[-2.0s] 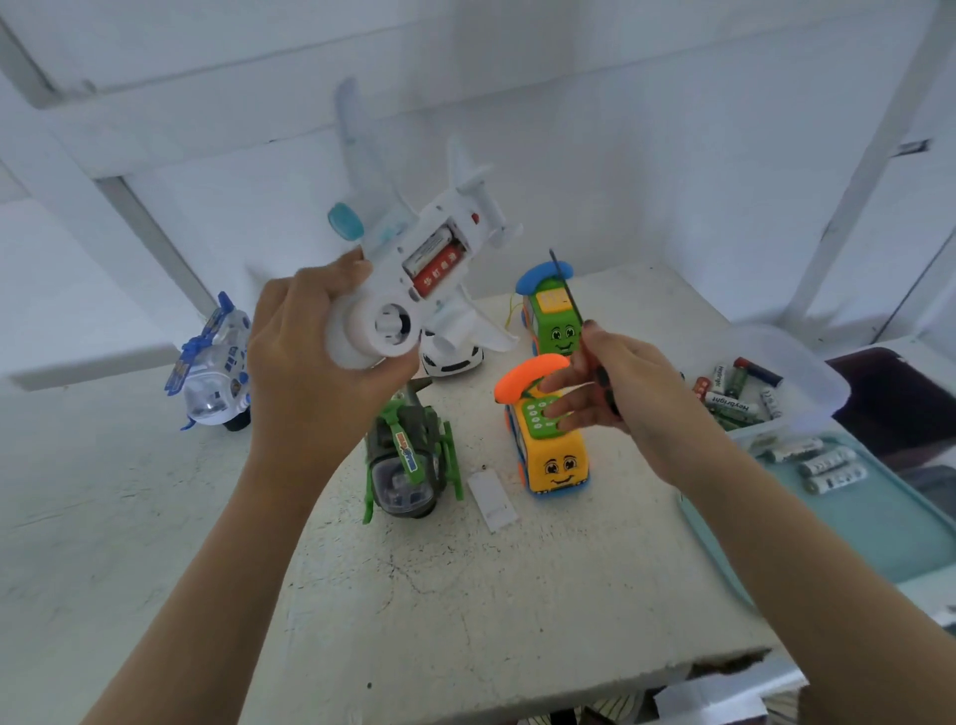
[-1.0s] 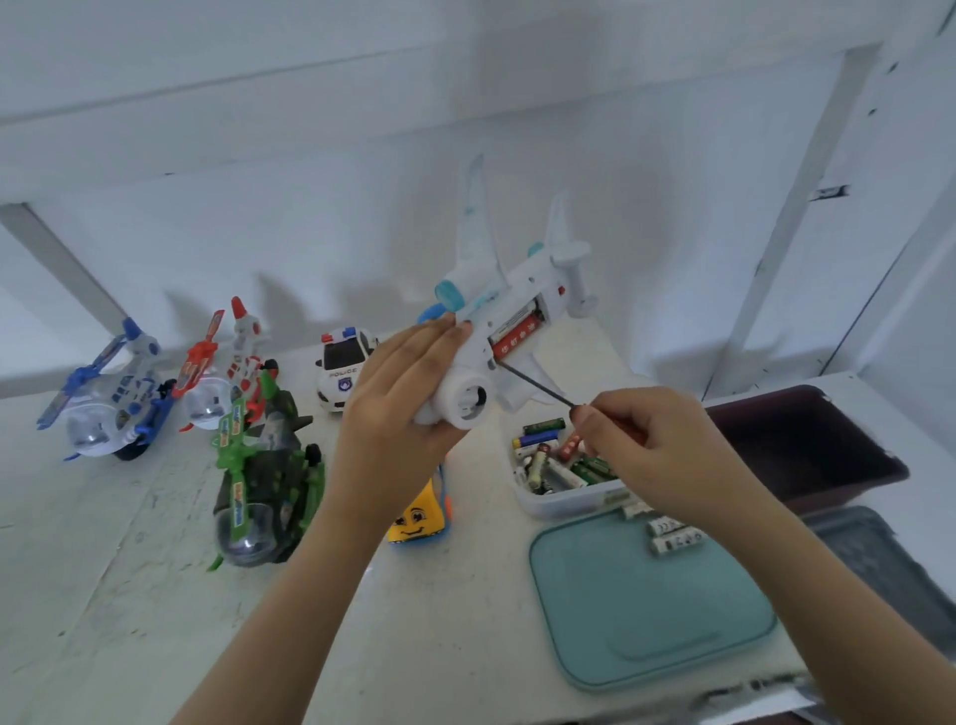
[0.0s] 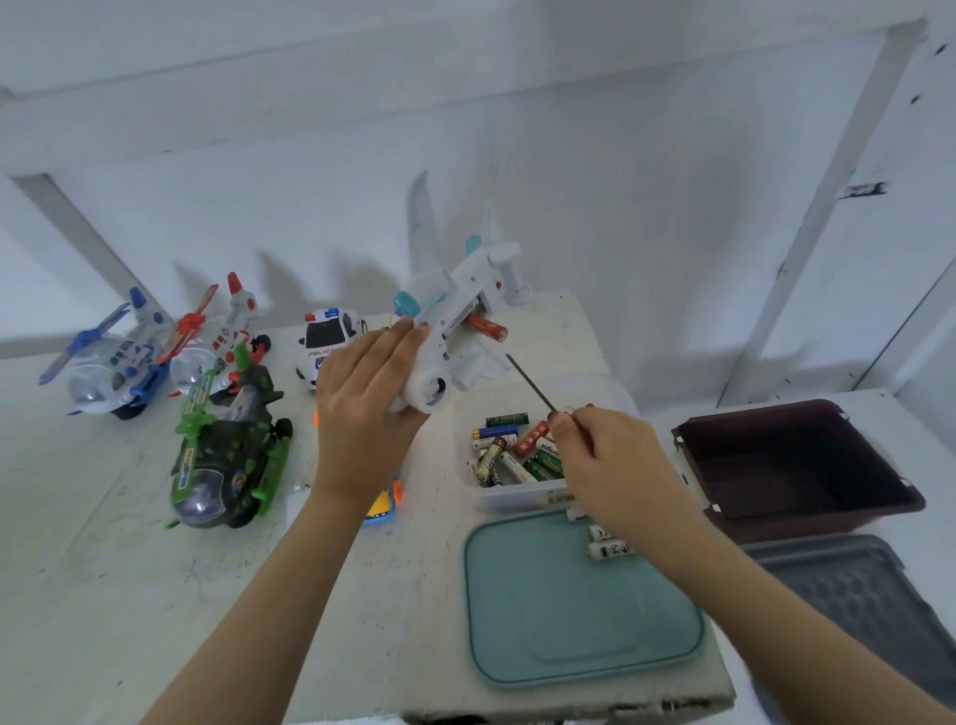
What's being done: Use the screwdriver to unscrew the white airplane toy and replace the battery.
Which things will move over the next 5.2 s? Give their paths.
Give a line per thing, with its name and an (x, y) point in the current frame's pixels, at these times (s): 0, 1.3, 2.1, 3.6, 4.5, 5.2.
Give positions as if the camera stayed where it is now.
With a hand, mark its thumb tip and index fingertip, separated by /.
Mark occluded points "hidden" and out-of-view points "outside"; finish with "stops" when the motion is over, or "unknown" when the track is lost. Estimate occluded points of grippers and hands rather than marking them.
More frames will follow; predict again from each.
white toy airplane: (453, 311) (492, 343) (463, 303) (462, 316) (461, 314) (476, 323)
red-handled screwdriver: (556, 413) (549, 401) (561, 353) (553, 351) (552, 345) (572, 380)
red battery: (487, 326) (517, 380) (558, 425) stops
silver-white battery: hidden hidden (469, 295) (469, 310) (471, 308) (595, 451)
left hand: (427, 365)/(413, 324) (434, 385)/(463, 363) (437, 359)/(409, 298) (435, 368)/(416, 312) (440, 360)/(420, 309) (447, 368)/(435, 323)
right hand: (554, 404)/(575, 459) (545, 393)/(580, 441) (559, 347)/(588, 398) (553, 345)/(584, 400) (547, 338)/(562, 390) (570, 377)/(617, 410)

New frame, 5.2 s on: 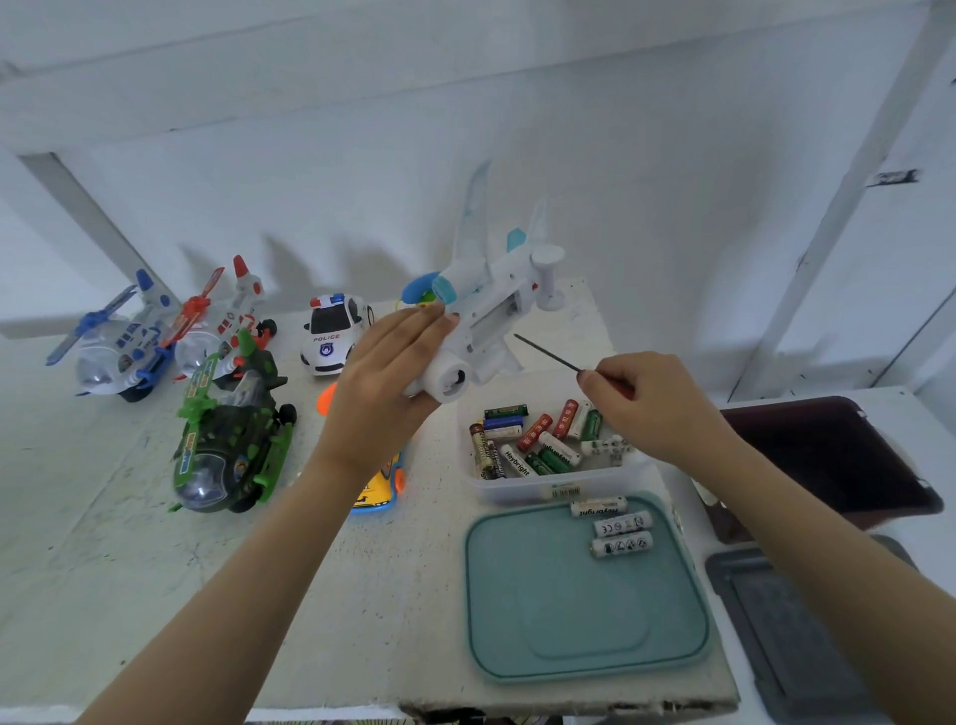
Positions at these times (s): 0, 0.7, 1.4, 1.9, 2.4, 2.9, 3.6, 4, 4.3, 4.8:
white toy airplane: (482, 311) (481, 303) (478, 304) (501, 320) (473, 311) (468, 315) (459, 307) (485, 311) (482, 312) (376, 366)
red-handled screwdriver: (581, 372) (536, 359) (537, 366) (545, 375) (539, 381) (517, 379) (541, 390) (537, 403) (543, 390) (483, 518)
silver-white battery: (493, 320) (496, 306) hidden hidden (484, 314) (480, 323) (479, 320) (514, 386) hidden hidden
left hand: (452, 357)/(440, 310) (458, 350)/(436, 301) (445, 355)/(435, 308) (470, 376)/(471, 331) (439, 357)/(426, 308) (437, 364)/(428, 313) (421, 353)/(422, 312) (433, 363)/(455, 335) (427, 365)/(445, 336) (377, 448)/(310, 405)
right hand: (579, 369)/(626, 404) (526, 356)/(574, 400) (534, 356)/(573, 411) (539, 360)/(594, 409) (534, 369)/(592, 419) (507, 367)/(552, 419) (535, 379)/(550, 429) (534, 392)/(558, 445) (542, 375)/(566, 440) (481, 522)/(503, 513)

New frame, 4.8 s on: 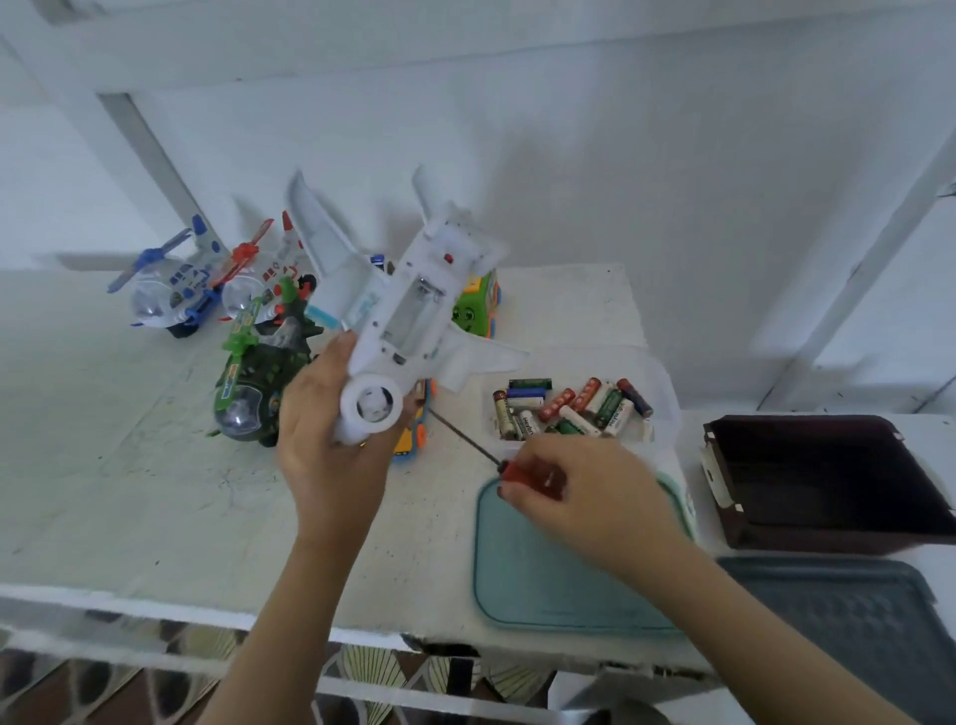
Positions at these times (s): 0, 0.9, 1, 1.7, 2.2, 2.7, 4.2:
white toy airplane: (411, 317) (382, 496) (385, 519) (352, 545) (327, 573) (321, 573) (337, 570)
red-handled screwdriver: (500, 465) (498, 569) stops
white AA battery: (627, 519) (627, 519) (627, 519) (606, 529) (371, 561) hidden (354, 555)
left hand: (404, 394)/(346, 347) (355, 598)/(315, 505) (356, 612)/(311, 521) (320, 641)/(297, 554) (326, 654)/(279, 572) (303, 661)/(302, 559) (299, 664)/(293, 565)
right hand: (495, 477)/(517, 472) (646, 554)/(637, 523) (645, 548)/(643, 517) (597, 543)/(583, 526) (341, 570)/(336, 555) (354, 570)/(344, 579) (343, 617)/(350, 577)

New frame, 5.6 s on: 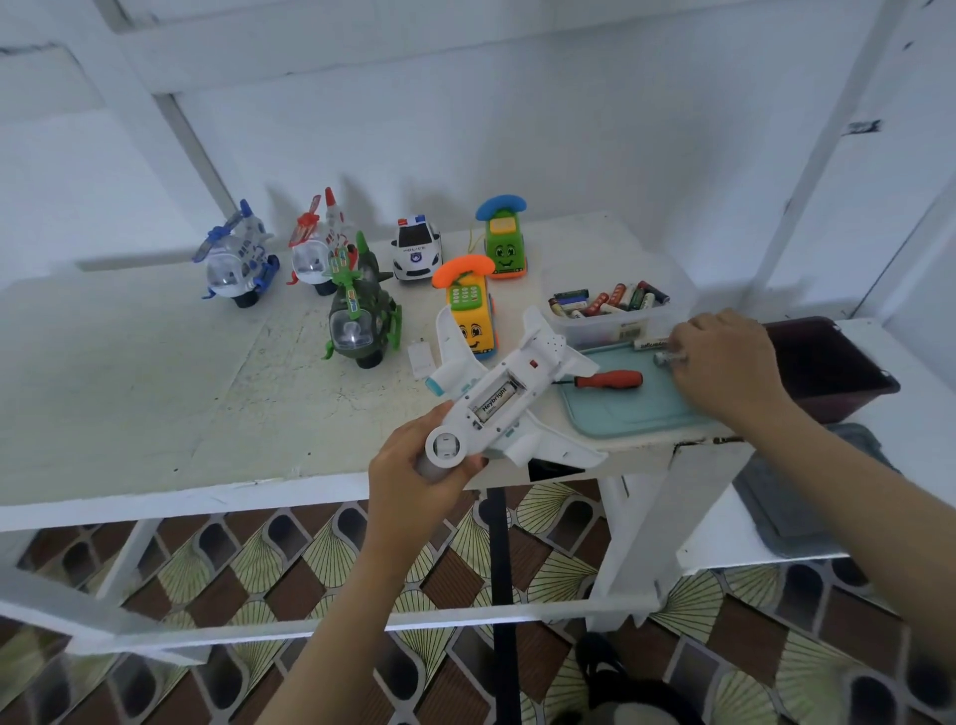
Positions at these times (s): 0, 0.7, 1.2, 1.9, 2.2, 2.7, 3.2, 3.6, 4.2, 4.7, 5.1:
white toy airplane: (496, 398) (495, 400) (478, 405) (478, 398) (485, 399) (494, 403) (496, 404) (495, 403) (486, 406) stops
white AA battery: (671, 356) (536, 355) (517, 380) (492, 414) (493, 411) (501, 409) (503, 411) (502, 410) (495, 415) stops
white AA battery: (651, 342) (651, 342) (651, 342) (651, 342) (651, 342) (651, 342) (655, 358) (563, 360) (501, 384) (487, 399) (486, 402)
right hand: (684, 355)/(689, 348) (523, 366)/(532, 347) (484, 394)/(483, 379) (497, 424)/(490, 425) (503, 417)/(488, 409) (667, 361)/(652, 336) (659, 346)/(670, 346) (559, 361)/(552, 348) (495, 385)/(512, 371) (500, 400)/(510, 381) (509, 405)/(511, 384)

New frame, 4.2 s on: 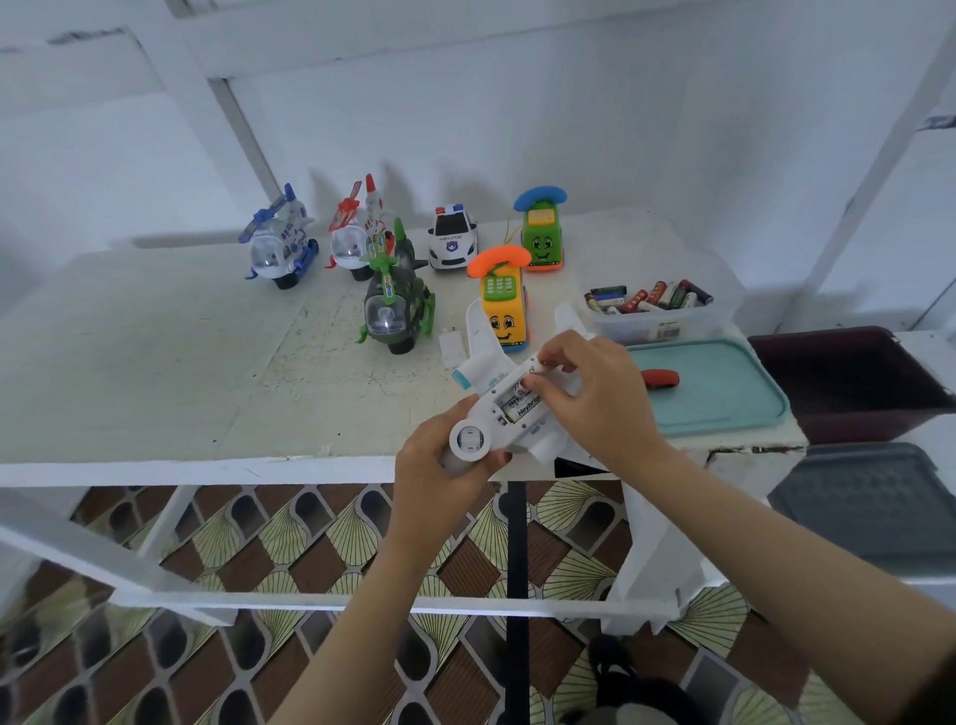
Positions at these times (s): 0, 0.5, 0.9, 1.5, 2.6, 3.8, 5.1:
white toy airplane: (515, 398) (513, 397) (514, 396) (517, 398) (444, 370) (255, 368) (200, 356)
white AA battery: (524, 407) (519, 408) (523, 407) (525, 408) (452, 377) (267, 377) hidden
white AA battery: (532, 377) (514, 390) (514, 392) (515, 397) (447, 361) (234, 357) hidden
white battery cover: (451, 348) (451, 348) (451, 348) (451, 348) hidden (424, 335) (229, 368)
left hand: (506, 456)/(480, 398) (506, 453)/(480, 394) (504, 451)/(481, 394) (507, 453)/(478, 403) (458, 439)/(406, 416) (261, 423)/(224, 403) (219, 381)/(210, 350)
right hand: (526, 377)/(544, 364) (531, 393)/(541, 374) (539, 398)/(542, 377) (549, 409)/(545, 375) (569, 362)/(550, 343) (430, 340)/(440, 349) (219, 379)/(204, 357)

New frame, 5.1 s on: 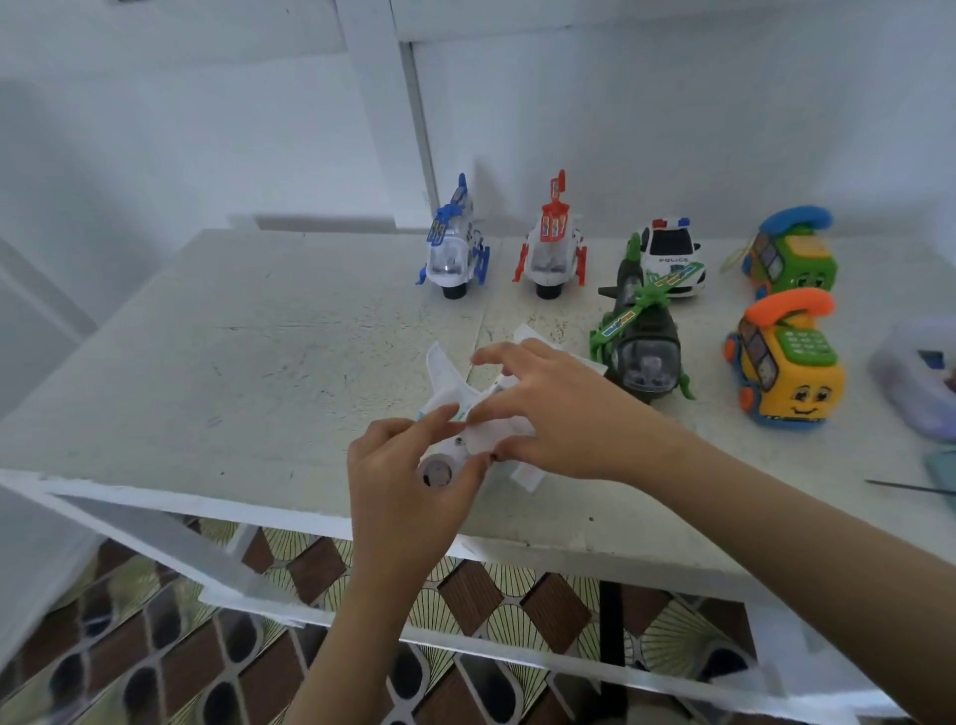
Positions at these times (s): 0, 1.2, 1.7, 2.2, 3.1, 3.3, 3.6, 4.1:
white toy airplane: (475, 419) (501, 410) (499, 410) (502, 410) (523, 429) (523, 429) (537, 421) (495, 431)
red-handled screwdriver: (914, 487) (914, 487) (914, 487) (914, 487) (943, 480) (883, 452) (645, 441) (524, 359)
white battery cover: (497, 433) (499, 409) (500, 411) (502, 410) (514, 427) (514, 427) (505, 427) (492, 428)
left hand: (491, 452)/(460, 401) (496, 434)/(478, 402) (494, 433)/(483, 411) (481, 424)/(496, 400) (747, 447)/(772, 419) (677, 433)/(704, 407) (534, 425)/(534, 401) (484, 496)/(448, 443)
right hand: (478, 443)/(448, 407) (539, 391)/(549, 335) (519, 393)/(548, 354) (524, 408)/(560, 335) outside (939, 485)/outside (681, 444)/(710, 404) (547, 355)/(546, 306)

